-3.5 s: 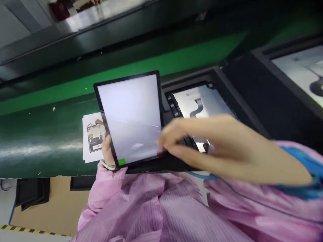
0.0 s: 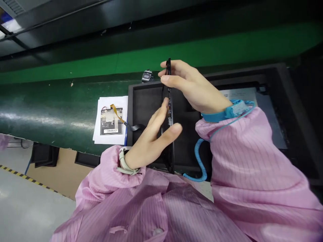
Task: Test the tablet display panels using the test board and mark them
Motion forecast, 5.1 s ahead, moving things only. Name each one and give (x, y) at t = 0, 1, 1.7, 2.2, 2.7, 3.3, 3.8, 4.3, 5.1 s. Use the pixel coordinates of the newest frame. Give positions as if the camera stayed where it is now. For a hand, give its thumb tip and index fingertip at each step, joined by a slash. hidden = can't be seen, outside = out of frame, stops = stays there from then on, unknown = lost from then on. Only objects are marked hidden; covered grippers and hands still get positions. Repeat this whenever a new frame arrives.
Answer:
tablet display panel: (170, 114) hidden (164, 120) (164, 120) (164, 120) (162, 114) (139, 74) (123, 48) (123, 48)
tablet display panel: (250, 104) (250, 104) (250, 104) (250, 104) (250, 104) (250, 104) (250, 104) (269, 117) (312, 80)
orange flex cable of the test board: (115, 110) (115, 110) (112, 109) (113, 101) (114, 94) stops
left hand: (178, 127)/(180, 103) (117, 128)/(114, 116) (123, 118)/(121, 125) (123, 118)/(123, 123) (107, 107)/(103, 99) (157, 118)/(149, 103) unknown

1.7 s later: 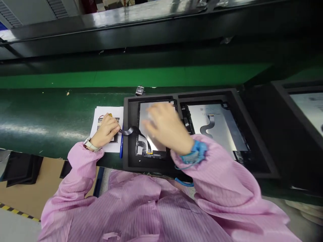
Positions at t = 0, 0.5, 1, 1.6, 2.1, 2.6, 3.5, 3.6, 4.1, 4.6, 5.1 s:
tablet display panel: (156, 129) (156, 129) (156, 129) (154, 124) (133, 89) (119, 67) stops
tablet display panel: (216, 129) (216, 129) (216, 129) (216, 129) (216, 129) (219, 128) (236, 101) (196, 102) (130, 122) (145, 130) (153, 131)
orange flex cable of the test board: (111, 117) (112, 111) (113, 104) stops
left hand: (120, 127)/(117, 133) (120, 126)/(119, 132) (105, 115)/(101, 108) (151, 127)/(143, 114) unknown
right hand: (145, 122)/(145, 117) (121, 130)/(123, 133) (134, 110)/(136, 118) (172, 85)/(171, 87) (206, 130)/(204, 123) (194, 138)/(209, 126) (247, 139)/(236, 127) (214, 144)/(206, 123) (115, 152)/(124, 133) (168, 134)/(165, 120) (171, 134)/(169, 122)

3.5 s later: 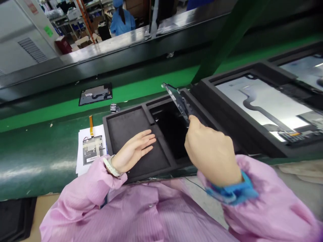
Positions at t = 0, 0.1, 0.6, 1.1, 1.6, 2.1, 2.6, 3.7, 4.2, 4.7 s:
tablet display panel: (178, 104) (147, 112) (107, 139) (124, 143) (135, 141) (129, 142) stops
orange flex cable of the test board: (91, 125) (91, 125) (91, 125) (91, 125) (91, 125) (85, 124) (93, 129) (106, 142) stops
left hand: (148, 139)/(152, 131) (137, 134)/(142, 124) (114, 158)/(110, 145) (116, 134)/(121, 135) (97, 132)/(93, 130) (89, 122)/(92, 126) (99, 128)/(102, 128) (113, 143)/(112, 147) (114, 143)/(112, 147) (117, 143)/(111, 147)
right hand: (192, 131)/(187, 123) (168, 142)/(161, 126) (97, 171)/(103, 151) (143, 141)/(141, 129) (149, 141)/(146, 130) (127, 142)/(126, 126) (119, 138)/(117, 142) (116, 143)/(118, 147) stops

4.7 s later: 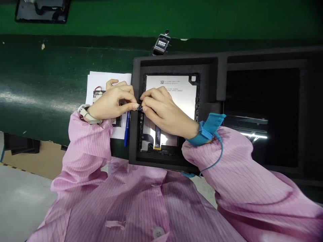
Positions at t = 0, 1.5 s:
left hand: (146, 109)/(133, 111) (138, 104)/(133, 108)

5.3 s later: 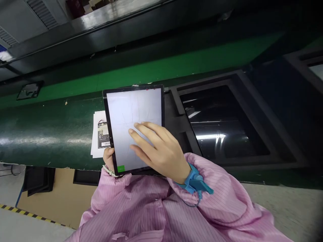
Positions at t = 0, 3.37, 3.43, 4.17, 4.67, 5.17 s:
left hand: (113, 144)/(122, 126) (111, 134)/(117, 122) (111, 134)/(116, 122) unknown
right hand: (133, 145)/(132, 132) (135, 99)/(136, 111) (132, 95)/(132, 108) (133, 74)/(135, 82) (151, 105)/(142, 97) unknown

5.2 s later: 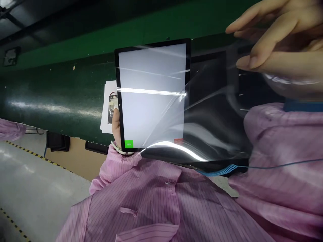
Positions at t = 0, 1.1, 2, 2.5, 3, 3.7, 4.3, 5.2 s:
tablet display panel: (152, 96) (155, 94) (179, 99) (196, 102) (197, 107) (184, 105) (177, 105) (177, 105)
orange flex cable of the test board: hidden hidden (125, 98) (125, 98) (125, 98) (125, 98) (127, 104) (132, 104)

